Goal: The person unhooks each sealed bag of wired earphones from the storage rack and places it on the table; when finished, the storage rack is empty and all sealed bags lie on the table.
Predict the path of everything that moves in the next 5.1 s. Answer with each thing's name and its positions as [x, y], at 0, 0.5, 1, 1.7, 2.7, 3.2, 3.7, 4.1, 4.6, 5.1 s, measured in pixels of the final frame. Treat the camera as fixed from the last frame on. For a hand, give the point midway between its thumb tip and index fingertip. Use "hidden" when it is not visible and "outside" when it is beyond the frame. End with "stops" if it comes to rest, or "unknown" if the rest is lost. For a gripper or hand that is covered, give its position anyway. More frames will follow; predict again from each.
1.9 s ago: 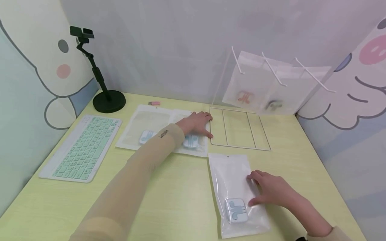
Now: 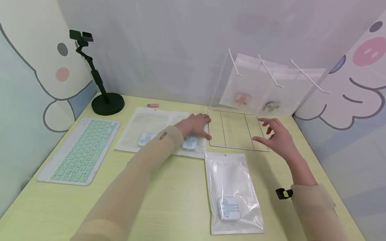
sealed bag with pink earphones: [251, 85] [251, 85] [255, 88] [251, 85] [254, 86] [261, 90] [268, 92] [274, 94] [280, 99] [286, 107]
right hand: [259, 129] [267, 100] [270, 89] [268, 83] [267, 97] [278, 99] [288, 98] [297, 100] [305, 103] [315, 111]

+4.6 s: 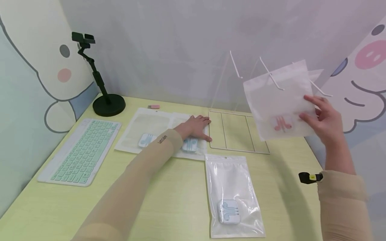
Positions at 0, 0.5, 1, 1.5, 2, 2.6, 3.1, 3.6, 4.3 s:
sealed bag with pink earphones: [280, 102] [287, 109] [295, 115] [303, 117] [307, 138] [296, 168] [290, 183] [282, 192] [279, 194]
right hand: [306, 106] [316, 114] [327, 119] [337, 125] [342, 141] [321, 167] [309, 178] [302, 190] [294, 195]

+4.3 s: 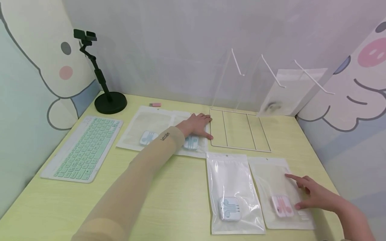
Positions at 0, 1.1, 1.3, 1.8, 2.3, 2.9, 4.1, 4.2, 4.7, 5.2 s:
sealed bag with black earphones: [291, 92] [291, 92] [291, 92] [291, 92] [291, 92] [291, 93] [295, 96] [296, 96] [301, 100] [308, 106]
right hand: [295, 193] [308, 126] [311, 114] [321, 96] [325, 80] [320, 80] [308, 104] [309, 106] [315, 110] [327, 114]

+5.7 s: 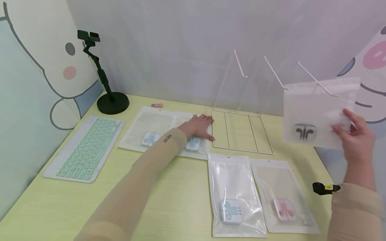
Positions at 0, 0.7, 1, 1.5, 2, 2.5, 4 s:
sealed bag with black earphones: [320, 114] [333, 124] [337, 128] [348, 132] [334, 139] [315, 140] [288, 138]
right hand: [344, 119] [362, 125] [367, 128] [374, 131] [363, 140] [341, 139] [303, 140]

